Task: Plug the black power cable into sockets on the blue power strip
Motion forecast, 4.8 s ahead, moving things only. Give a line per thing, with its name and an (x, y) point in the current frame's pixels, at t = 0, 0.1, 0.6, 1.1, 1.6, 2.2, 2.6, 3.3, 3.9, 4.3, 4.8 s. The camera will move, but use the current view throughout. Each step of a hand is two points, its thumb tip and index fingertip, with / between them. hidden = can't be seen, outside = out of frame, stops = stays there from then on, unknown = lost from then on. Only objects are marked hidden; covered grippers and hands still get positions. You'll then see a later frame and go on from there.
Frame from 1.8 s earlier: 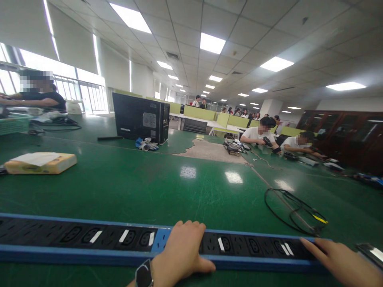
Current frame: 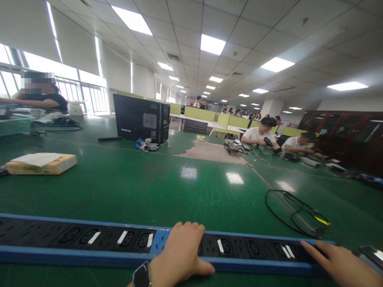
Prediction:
black power cable with plug: (309, 253) (310, 253) (310, 252) (310, 252) (309, 252) (310, 252) (309, 252) (285, 251) (278, 250) (275, 250) (274, 251)
right hand: (319, 260)/(300, 244) (321, 261)/(300, 244) (314, 255)/(301, 245) (311, 253)/(302, 246) (308, 246)/(301, 248) (305, 246)/(308, 255) (304, 243)/(307, 255) (276, 233)/(298, 261) (272, 230)/(286, 255) (267, 234)/(280, 254) (270, 237)/(283, 258)

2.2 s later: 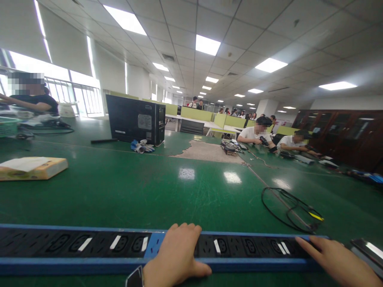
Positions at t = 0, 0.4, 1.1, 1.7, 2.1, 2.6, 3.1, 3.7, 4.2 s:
black power cable with plug: (305, 248) (304, 248) (281, 248) (274, 248) (271, 248) (270, 249) (219, 245) (211, 249) (208, 250)
right hand: (300, 242)/(303, 251) (299, 239)/(302, 251) (271, 231)/(293, 258) (267, 228)/(282, 252) (263, 232)/(276, 252) (265, 235)/(279, 255) (212, 230)/(226, 246) (207, 232)/(217, 253) (206, 237)/(214, 254)

